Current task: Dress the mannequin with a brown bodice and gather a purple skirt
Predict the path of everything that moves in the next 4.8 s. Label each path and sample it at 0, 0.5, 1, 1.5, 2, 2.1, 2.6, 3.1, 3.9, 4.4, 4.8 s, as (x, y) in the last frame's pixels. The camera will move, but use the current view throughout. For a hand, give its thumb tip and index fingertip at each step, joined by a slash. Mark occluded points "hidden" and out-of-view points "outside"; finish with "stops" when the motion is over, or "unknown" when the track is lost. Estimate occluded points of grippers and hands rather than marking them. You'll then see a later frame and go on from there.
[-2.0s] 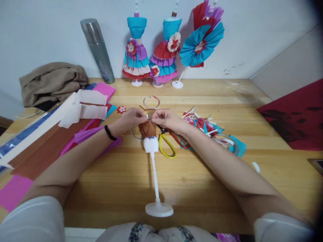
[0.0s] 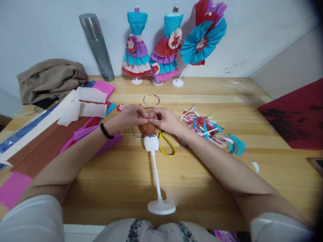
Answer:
white mannequin with brown bodice: (151, 143) (152, 143) (152, 143) (151, 143) (152, 143) (152, 144) (152, 144) (152, 143) (152, 143) (152, 146) (153, 153)
left hand: (146, 122)/(145, 121) (145, 124)/(145, 124) (144, 123)/(144, 123) (142, 120)/(145, 120) (143, 119)/(144, 122) (144, 120)/(144, 122) (142, 117)/(144, 119) (141, 116)/(143, 118) (140, 119)/(139, 122) (148, 118)/(142, 127) (150, 121)/(137, 125)

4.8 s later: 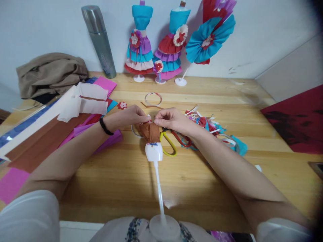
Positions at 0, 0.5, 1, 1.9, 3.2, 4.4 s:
left hand: (151, 119)/(138, 123) (155, 120)/(138, 123) (158, 124)/(141, 126) (155, 124)/(151, 121) (154, 125)/(151, 121) unknown
right hand: (152, 123)/(158, 124) (152, 124)/(157, 128) (152, 125)/(160, 128) (162, 130)/(161, 125) (162, 135)/(168, 136) (164, 132)/(164, 126)

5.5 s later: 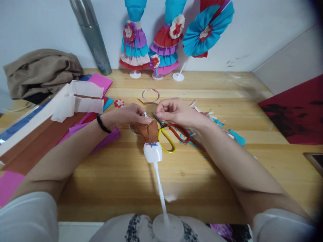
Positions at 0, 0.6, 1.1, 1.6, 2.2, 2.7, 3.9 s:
white mannequin with brown bodice: (153, 153) (152, 151) (152, 153) (151, 153) (151, 153) (150, 154) (149, 159)
thin white tape roll: (137, 126) (137, 126) (137, 126) (137, 126) (137, 126) (137, 126) (149, 111)
left hand: (153, 124)/(142, 123) (149, 125)/(139, 123) (146, 125)/(142, 124) (148, 124)/(141, 124) (149, 124)/(140, 123) (148, 124)/(138, 124) (146, 123)/(138, 123)
right hand: (153, 118)/(160, 117) (152, 131)/(152, 136) (153, 131)/(145, 134) (155, 130)/(148, 135) (156, 128)/(151, 133) (158, 121)/(156, 126) (153, 108)/(156, 109)

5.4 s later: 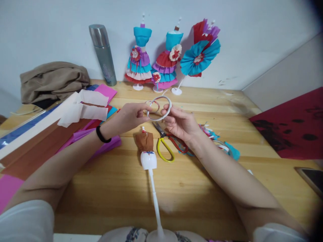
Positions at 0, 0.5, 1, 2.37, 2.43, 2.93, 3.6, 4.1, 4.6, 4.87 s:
thin white tape roll: (159, 108) (162, 109) (162, 110) (150, 102) (150, 102) (148, 103) (145, 102) (153, 104) (158, 106) (155, 107)
scissors with yellow and red handles: (168, 140) (168, 140) (168, 140) (168, 140) (168, 140) (170, 133) (176, 119) (172, 119) (169, 120) (167, 124)
left hand: (148, 118)/(153, 113) (154, 123)/(155, 119) (156, 117)/(151, 124) (145, 108)/(143, 111) (146, 109)/(143, 111) (142, 108)/(141, 109) (143, 109)/(140, 110) (150, 115)/(146, 117) (152, 119)/(149, 121) (152, 119)/(150, 121)
right hand: (166, 109)/(166, 107) (163, 110)/(164, 110) (163, 112)/(163, 112) (165, 140)/(163, 133) (166, 138)/(163, 133) unknown

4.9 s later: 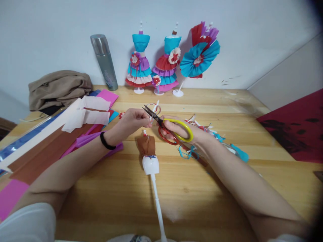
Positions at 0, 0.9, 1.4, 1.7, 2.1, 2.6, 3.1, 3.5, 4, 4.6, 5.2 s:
thin white tape roll: (155, 110) (145, 102) (141, 113) stops
scissors with yellow and red handles: (168, 127) (173, 143) (173, 144) (173, 145) (170, 151) stops
small piece of tape: hidden (143, 114) (140, 118) (144, 118) (150, 128) (151, 131) (151, 132) (151, 135) (151, 147) (148, 143) hidden
left hand: (153, 122)/(151, 125) (144, 115)/(141, 119) (137, 119)/(137, 123) (141, 118)/(139, 122) (148, 130)/(145, 132) (148, 132)/(145, 134) (147, 133)/(145, 135) (146, 134)/(145, 137) (141, 145)/(138, 142) stops
right hand: (162, 122)/(163, 132) (173, 145)/(165, 140) (174, 146)/(169, 140) (172, 143)/(169, 137) (157, 130)/(153, 126) (155, 133)/(157, 134) (156, 133)/(156, 136) (156, 136)/(158, 141) (157, 145)/(161, 151) (153, 143)/(155, 147) (149, 141)/(151, 144)

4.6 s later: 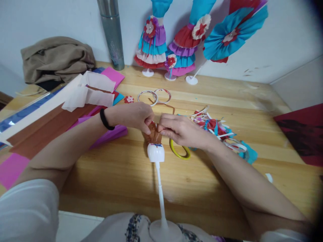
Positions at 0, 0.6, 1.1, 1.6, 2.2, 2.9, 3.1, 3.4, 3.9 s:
left hand: (147, 131)/(143, 129) (148, 133)/(142, 129) (149, 132)/(143, 129) (151, 131)/(148, 131) (152, 131)/(147, 131) (152, 131)/(146, 131) (153, 132)/(149, 131) (151, 131)/(148, 130) (154, 132)/(153, 131)
right hand: (161, 130)/(162, 135) (156, 129)/(158, 132) (157, 128)/(157, 130) (159, 127)/(155, 127) (156, 128)/(160, 130) (156, 127)/(163, 128) (161, 132)/(155, 137) (163, 129)/(155, 132) (160, 132)/(153, 137)

